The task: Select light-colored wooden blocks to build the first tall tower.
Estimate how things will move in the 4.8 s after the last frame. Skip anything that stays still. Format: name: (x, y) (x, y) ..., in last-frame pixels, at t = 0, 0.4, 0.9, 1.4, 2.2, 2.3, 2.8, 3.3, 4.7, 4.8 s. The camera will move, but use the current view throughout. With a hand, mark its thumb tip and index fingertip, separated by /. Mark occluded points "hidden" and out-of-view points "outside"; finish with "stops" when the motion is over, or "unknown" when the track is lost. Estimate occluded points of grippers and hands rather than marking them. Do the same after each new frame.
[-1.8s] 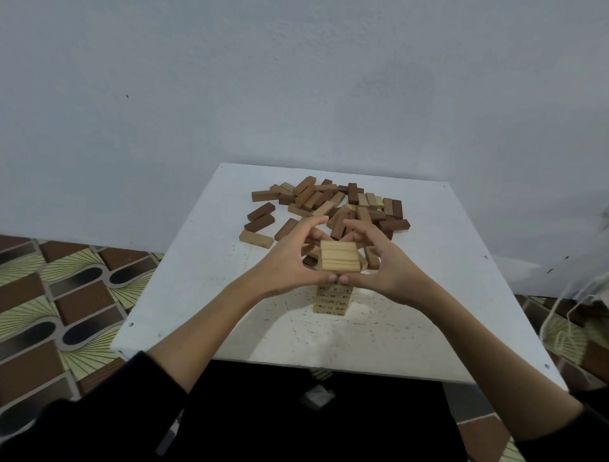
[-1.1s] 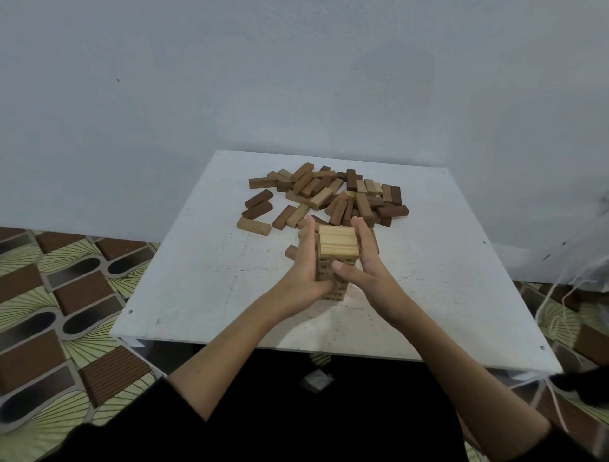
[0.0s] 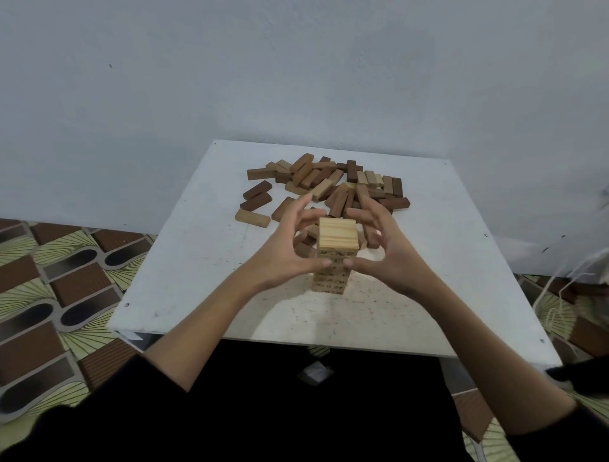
light wooden block: (362, 177) (362, 177) (362, 177) (362, 177) (362, 177) (362, 177) (362, 177) hidden (377, 156) (373, 149)
left hand: (339, 262)/(316, 197) (333, 261)/(322, 197) (335, 258)/(321, 197) (334, 241)/(324, 199) (306, 209)/(350, 223) (305, 209)/(349, 224) (308, 193)/(310, 188) (343, 171)/(345, 176) (354, 166)/(350, 162) (355, 159)/(351, 155)
right hand: (340, 262)/(359, 199) (338, 261)/(349, 200) (335, 260)/(344, 202) (336, 252)/(355, 196) (361, 218)/(325, 228) (366, 220)/(330, 222) (365, 192)/(361, 184) (370, 178)/(357, 183) (370, 157)/(377, 158) (365, 149)/(376, 153)

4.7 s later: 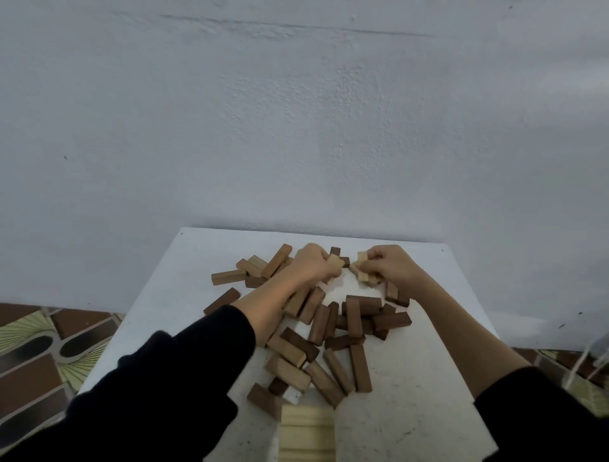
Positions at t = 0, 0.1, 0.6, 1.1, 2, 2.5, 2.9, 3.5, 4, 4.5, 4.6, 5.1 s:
light wooden block: (334, 263) (333, 257) (277, 278) (172, 404) (173, 423) (172, 427) (172, 427) (141, 376) (284, 414) (289, 427) stops
light wooden block: (363, 264) (357, 260) (295, 279) (194, 404) (195, 423) (196, 425) (196, 426) (174, 375) (319, 424) (326, 434) stops
light wooden block: hidden hidden hidden (186, 415) (184, 424) (184, 427) (185, 427) (156, 377) (301, 421) (307, 432) stops
left hand: (337, 272)/(332, 268) (337, 269)/(332, 264) (279, 300)/(279, 281) (176, 426)/(170, 401) (180, 456)/(184, 385) (181, 458)/(183, 384) (181, 455)/(179, 384) (160, 411)/(142, 318) (301, 460)/(295, 345) outside/(303, 360) outside/(304, 359) outside/(303, 358)
right hand: (355, 265)/(363, 267) (347, 261)/(361, 267) (287, 282)/(294, 287) (188, 410)/(192, 391) (172, 456)/(183, 383) (172, 457)/(182, 384) (179, 455)/(180, 386) (151, 412)/(143, 319) outside/(293, 364) outside/(306, 369) outside/(307, 369) outside/(300, 366)

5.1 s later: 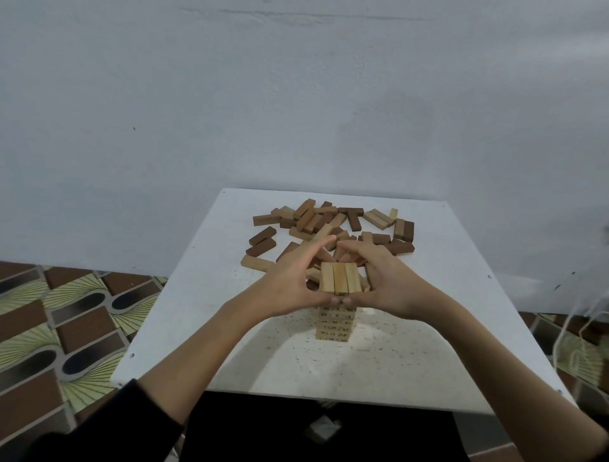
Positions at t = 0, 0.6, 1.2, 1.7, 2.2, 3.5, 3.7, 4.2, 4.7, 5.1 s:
left hand: (337, 299)/(336, 235) (349, 287)/(328, 232) (311, 250)/(352, 262) (328, 256)/(340, 257) (340, 300)/(320, 235) (312, 247)/(357, 261) (314, 247)/(358, 265) (289, 234)/(310, 239) (324, 275)/(327, 258) (335, 242)/(338, 236)
right hand: (340, 298)/(334, 237) (332, 296)/(335, 245) (370, 250)/(339, 255) (347, 267)/(338, 257) (342, 304)/(356, 237) (369, 251)/(331, 268) (367, 252)/(328, 278) (376, 243)/(362, 245) (350, 268)/(345, 269) (370, 235)/(368, 239)

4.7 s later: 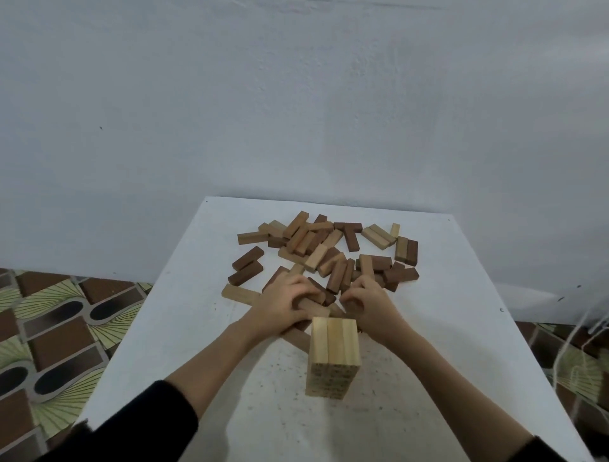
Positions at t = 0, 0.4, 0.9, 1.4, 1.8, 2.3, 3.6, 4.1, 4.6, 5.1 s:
light wooden block: (395, 231) (395, 231) (395, 231) (396, 228) (397, 226) (365, 254) hidden hidden hidden (349, 211)
light wooden block: hidden hidden hidden hidden (366, 264) (362, 266) hidden hidden hidden (345, 214)
light wooden block: hidden hidden hidden hidden hidden hidden hidden (315, 246) (318, 234) (321, 220)
dark brown wooden block: hidden hidden hidden hidden (364, 252) (340, 251) hidden hidden hidden hidden
left hand: (317, 310)/(321, 288) (330, 271)/(334, 263) (346, 259)/(352, 253) (369, 263)/(366, 251) (361, 248)/(363, 239) (337, 251)/(339, 242) (273, 235)/(283, 226) (316, 242)/(316, 236) (311, 250)/(313, 251) (324, 228)/(326, 206)
right hand: (347, 300)/(342, 301) (370, 262)/(368, 265) (401, 245)/(387, 246) (401, 238)/(391, 238) (398, 230)/(394, 222) (369, 258)/(360, 255) (331, 237)/(317, 243) (347, 231)/(327, 227) (351, 232)/(331, 223) (336, 214)/(338, 224)

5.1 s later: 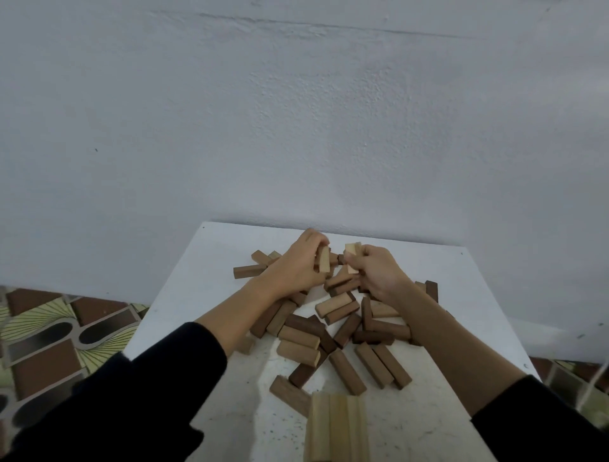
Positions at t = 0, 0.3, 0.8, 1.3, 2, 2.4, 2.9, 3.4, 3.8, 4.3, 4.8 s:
light wooden block: (354, 250) (347, 236) (284, 256) (254, 323) (221, 399) (208, 391) (195, 380) stops
light wooden block: (350, 253) (335, 237) (267, 281) (210, 405) (211, 406) (209, 401) (199, 389) stops
light wooden block: (324, 259) (323, 247) (249, 287) (197, 408) (199, 412) (206, 416) (199, 402) stops
left hand: (326, 268)/(329, 243) (332, 262)/(330, 227) (275, 314)/(260, 263) (212, 429)/(205, 384) (190, 415)/(198, 365) (204, 423)/(202, 360) (196, 411)/(187, 353) stops
right hand: (340, 253)/(342, 263) (325, 241)/(323, 247) (254, 258)/(261, 266) (225, 387)/(224, 394) (233, 373)/(220, 383) (228, 387)/(213, 357) (233, 387)/(224, 364) (226, 387)/(223, 368) (227, 386)/(224, 366) (230, 391)/(224, 366) (228, 391)/(223, 369)

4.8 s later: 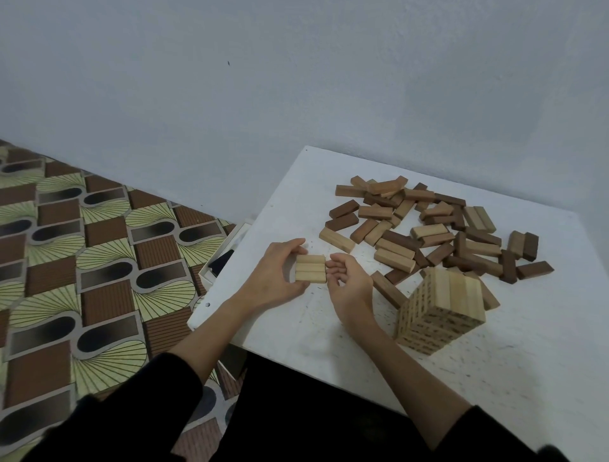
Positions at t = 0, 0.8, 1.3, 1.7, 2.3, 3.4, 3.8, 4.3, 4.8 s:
light wooden block: (310, 258) (306, 258) (325, 202) (450, 246) (468, 276) stops
light wooden block: (310, 267) (307, 266) (327, 212) (448, 256) (465, 287) stops
light wooden block: (310, 276) (309, 275) (330, 222) (448, 268) (464, 300) stops
left hand: (306, 281)/(304, 240) (308, 281)/(302, 237) (330, 235)/(313, 174) (430, 274)/(441, 197) (457, 306)/(465, 228) (455, 316)/(456, 234) (462, 330)/(444, 247) (465, 325)/(436, 247) (462, 325)/(435, 247)
right hand: (333, 274)/(330, 257) (333, 269)/(329, 253) (336, 227)/(331, 191) (451, 275)/(454, 218) (470, 309)/(481, 258) (449, 316)/(462, 252) (453, 322)/(476, 263) (450, 308)/(482, 266) (450, 312)/(479, 265)

